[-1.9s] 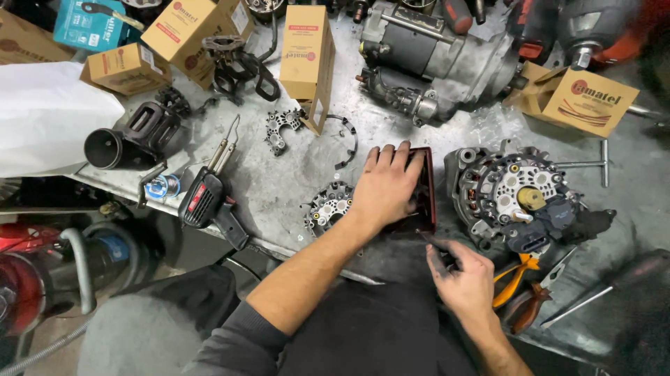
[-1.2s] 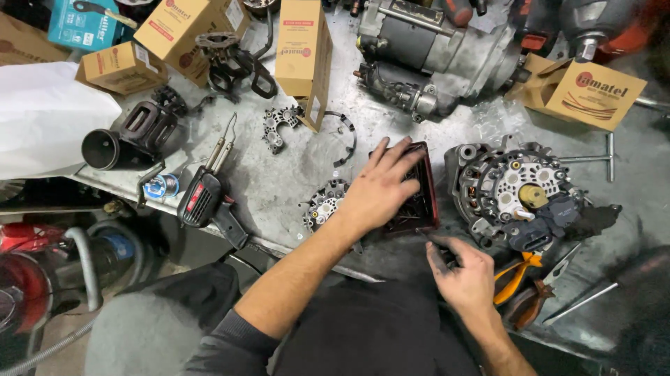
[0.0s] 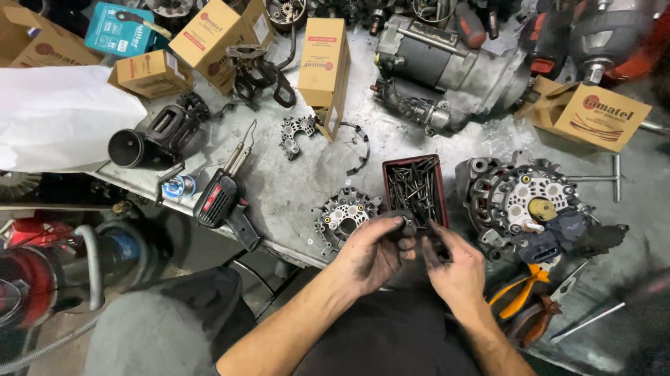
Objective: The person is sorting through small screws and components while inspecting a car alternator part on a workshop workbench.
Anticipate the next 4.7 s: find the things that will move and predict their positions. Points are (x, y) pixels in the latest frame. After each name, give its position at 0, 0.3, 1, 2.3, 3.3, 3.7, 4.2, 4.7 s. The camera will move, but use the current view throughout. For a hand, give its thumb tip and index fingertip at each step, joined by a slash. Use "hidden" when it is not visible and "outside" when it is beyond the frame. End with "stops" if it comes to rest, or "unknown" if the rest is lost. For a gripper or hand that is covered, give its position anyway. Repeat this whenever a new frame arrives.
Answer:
thin dark screw: hidden hidden hidden (428, 229) (429, 221) (425, 231) (420, 247) (424, 256)
small silver nut: (404, 220) (405, 223) (410, 237) hidden (413, 223) (408, 225) (418, 249) (426, 259)
left hand: (396, 218)/(404, 220) (395, 223)/(402, 223) (403, 235)/(411, 228) (412, 205)/(408, 201) (405, 223)/(411, 217) (401, 224)/(408, 219) (412, 247)/(420, 243) (416, 255)/(424, 252)
right hand: (424, 240)/(433, 222) (425, 240)/(435, 218) (427, 238)/(437, 216) (436, 240)/(444, 230) (440, 228)/(446, 222) (440, 221)/(452, 204) (423, 249)/(424, 224) (424, 257)/(429, 229)

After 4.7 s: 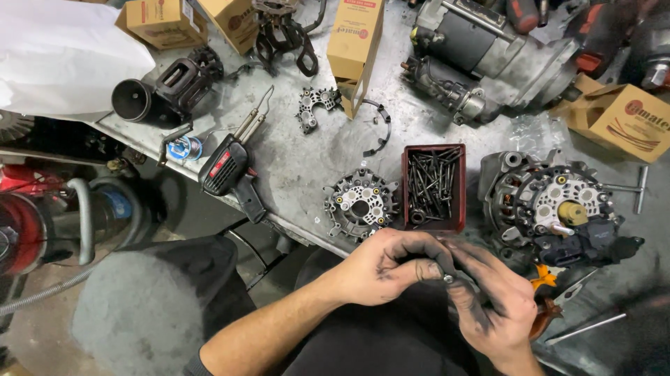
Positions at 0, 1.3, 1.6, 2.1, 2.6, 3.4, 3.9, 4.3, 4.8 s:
left hand: (439, 273)/(447, 270) (378, 254)/(373, 238) (390, 254)/(386, 237) (391, 241)/(387, 228) (395, 245)/(391, 227) (393, 243)/(388, 224) (396, 239)/(386, 226) stops
right hand: (446, 275)/(454, 247) (418, 240)/(420, 226) (410, 240)/(415, 226) (446, 253)/(449, 241) (428, 237)/(443, 225) (444, 236)/(447, 217) (467, 252)/(464, 245) (450, 236)/(464, 224) (445, 222)/(442, 219)

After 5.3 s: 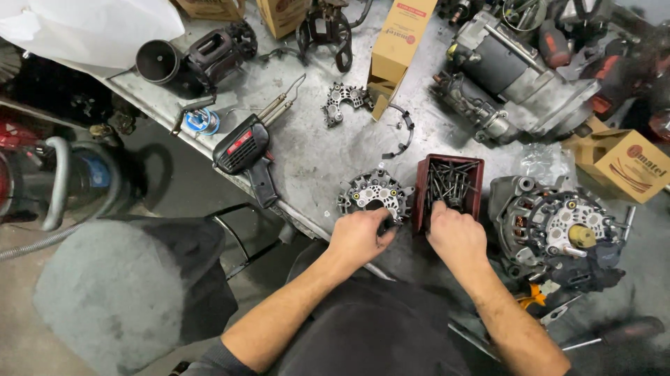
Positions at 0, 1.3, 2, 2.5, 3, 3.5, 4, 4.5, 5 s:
right hand: (441, 225)/(444, 219) (438, 237)/(443, 222) (432, 229)/(443, 219) (438, 240)/(436, 216) (431, 233)/(447, 213) (440, 231)/(455, 222) (437, 226)/(447, 221) (430, 234)/(446, 227) (444, 233)/(454, 230)

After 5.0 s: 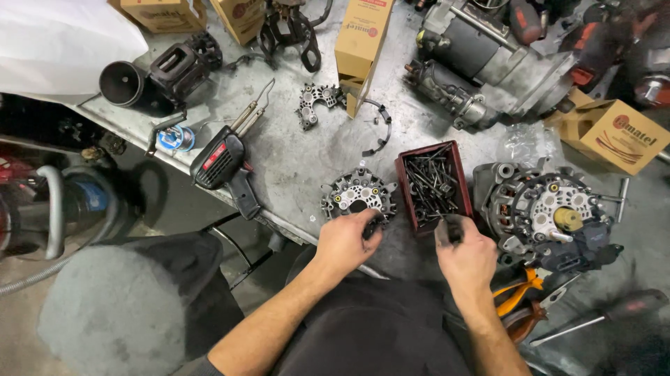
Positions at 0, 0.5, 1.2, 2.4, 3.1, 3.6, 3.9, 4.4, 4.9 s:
red plastic bin of screws: (433, 187) (433, 187) (433, 187) (439, 180) (449, 169) stops
left hand: (379, 231)/(376, 215) (379, 233)/(375, 216) (377, 232)/(374, 216) (424, 187)/(443, 170) (419, 207)/(419, 202) (426, 204)/(423, 204) (419, 193)/(419, 192) (423, 197)/(418, 197) (427, 205)/(423, 206)
right hand: (442, 221)/(452, 217) (438, 229)/(432, 227) (421, 223)/(436, 214) (448, 217)/(457, 210) (441, 221)/(453, 211) stops

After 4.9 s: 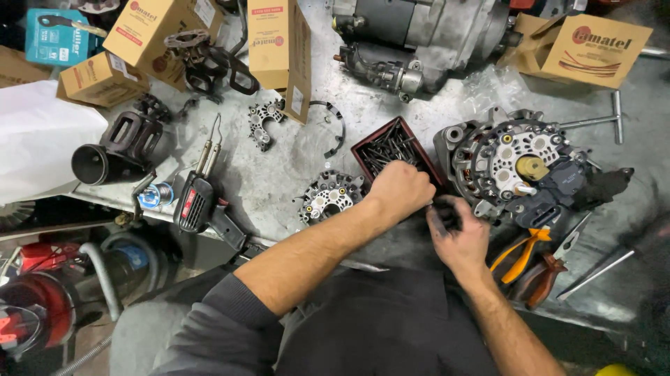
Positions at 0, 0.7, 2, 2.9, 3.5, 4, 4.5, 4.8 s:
round alternator rectifier plate: (331, 198) (331, 198) (331, 198) (331, 198) (331, 198) (329, 202) (342, 207) (348, 213)
short silver screw: (424, 207) (420, 210) (420, 222) (418, 236) hidden hidden hidden hidden
left hand: (416, 194)/(413, 195) (407, 214)/(413, 210) (407, 231)/(415, 231) (411, 250)/(415, 231) (384, 249)/(383, 228) (345, 221)/(327, 192) (352, 210)/(338, 185) (348, 208)/(341, 186)
right hand: (431, 208)/(442, 199) (420, 215)/(421, 203) (421, 233)/(419, 210) (426, 231)/(417, 219) (404, 238)/(397, 227) (363, 188)/(364, 175) (349, 182)/(347, 165) (350, 190)/(354, 165)

